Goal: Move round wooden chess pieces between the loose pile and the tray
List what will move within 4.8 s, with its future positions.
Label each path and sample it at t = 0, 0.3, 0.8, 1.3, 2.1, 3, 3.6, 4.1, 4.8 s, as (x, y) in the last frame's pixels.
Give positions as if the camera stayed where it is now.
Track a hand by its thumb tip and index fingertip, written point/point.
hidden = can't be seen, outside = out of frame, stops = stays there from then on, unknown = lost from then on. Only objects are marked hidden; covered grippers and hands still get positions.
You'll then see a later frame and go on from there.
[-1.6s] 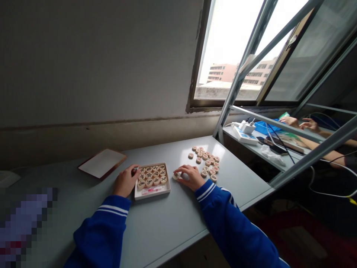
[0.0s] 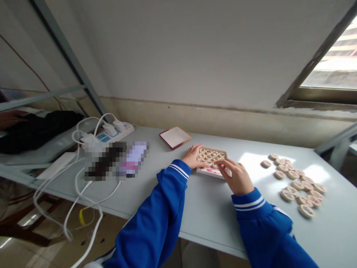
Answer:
round wooden chess piece, black character: hidden hidden (281, 193) (253, 182) (215, 168) (217, 170) (209, 169) stops
left hand: (208, 167)/(203, 144) (207, 169)/(203, 146) (107, 177)/(104, 165) (102, 180)/(101, 168) (198, 152)/(201, 146) (210, 167)/(206, 148) (203, 159)/(202, 146) (100, 180)/(97, 168) (114, 194)/(118, 184)
right hand: (219, 164)/(215, 164) (278, 201)/(279, 192) (282, 205)/(285, 184) unknown

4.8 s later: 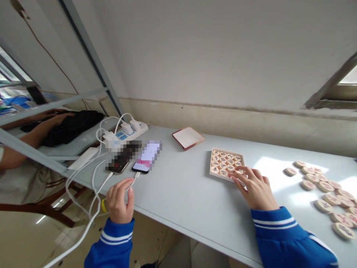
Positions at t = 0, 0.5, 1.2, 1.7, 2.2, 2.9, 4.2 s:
round wooden chess piece, black character: hidden hidden hidden (354, 228) (354, 228) (267, 189) hidden
left hand: (131, 188)/(135, 179) (231, 188)/(235, 175) (229, 184)/(234, 173) (225, 178)/(230, 172) (225, 178)/(230, 171) (221, 174)/(225, 165) unknown
right hand: (234, 177)/(229, 173) (235, 177)/(230, 173) (233, 177)/(229, 174) (234, 177)/(230, 175) (263, 182)/(258, 179) (266, 192)/(266, 186) (291, 181)/(293, 175)

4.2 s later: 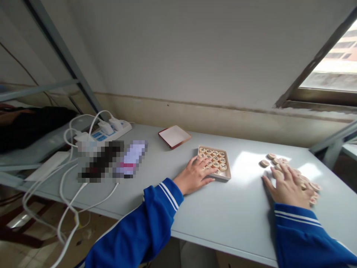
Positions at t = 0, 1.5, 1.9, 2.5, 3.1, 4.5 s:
round wooden chess piece, black character: hidden hidden hidden hidden (226, 168) (225, 176)
round wooden chess piece, red character: hidden (228, 171) (265, 173) (205, 150) stops
right hand: (265, 172)/(266, 166) (227, 173)/(224, 167) (263, 173)/(261, 169) (284, 187)/(285, 187) (226, 169)/(223, 164) (267, 174)/(264, 167)

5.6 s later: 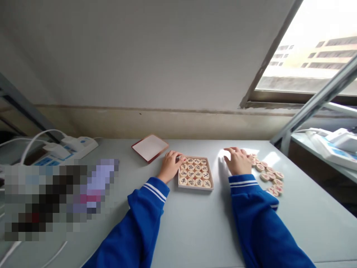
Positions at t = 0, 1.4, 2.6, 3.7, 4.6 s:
round wooden chess piece, red character: hidden (244, 153) (209, 155) (197, 161) (197, 161)
round wooden chess piece, red character: hidden hidden hidden (230, 158) (205, 161)
right hand: (225, 155)/(224, 150) (195, 162)/(193, 157) (207, 156)/(210, 155) (232, 159)/(227, 155) (204, 163)/(203, 158)

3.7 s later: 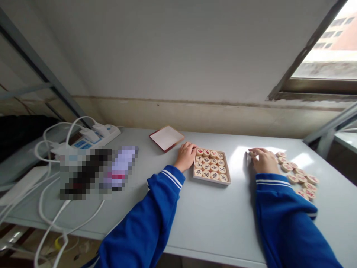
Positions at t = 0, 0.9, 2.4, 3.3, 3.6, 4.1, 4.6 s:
round wooden chess piece, red character: (250, 154) (223, 155) stops
round wooden chess piece, red character: hidden hidden (262, 156) (232, 151) (202, 155) stops
round wooden chess piece, red character: hidden hidden hidden hidden (262, 160) (242, 158) (224, 155)
left hand: (194, 148)/(198, 149) (195, 148)/(198, 149) (193, 150)/(192, 157) (196, 155)/(192, 162) (197, 152)/(192, 162) (203, 158)/(192, 164) (202, 157)/(193, 164)
right hand: (253, 155)/(247, 151) (222, 156)/(220, 152) (263, 158)/(259, 152) (230, 151)/(231, 149) (203, 160)/(203, 155) (252, 154)/(252, 151) (223, 156)/(221, 153)

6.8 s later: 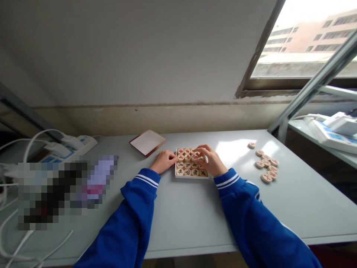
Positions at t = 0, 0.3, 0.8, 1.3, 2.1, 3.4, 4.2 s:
round wooden chess piece, red character: (252, 145) (252, 145) (238, 148) (222, 151) (201, 155) (202, 154) hidden
round wooden chess piece, red character: (260, 153) (260, 153) (260, 153) (260, 153) (260, 153) (222, 152) (176, 163)
right hand: (195, 159)/(193, 153) (212, 147)/(209, 143) (240, 149)/(235, 145) (221, 150)/(221, 149) (202, 156)/(201, 151) (224, 151)/(220, 149) (183, 165)/(178, 160)

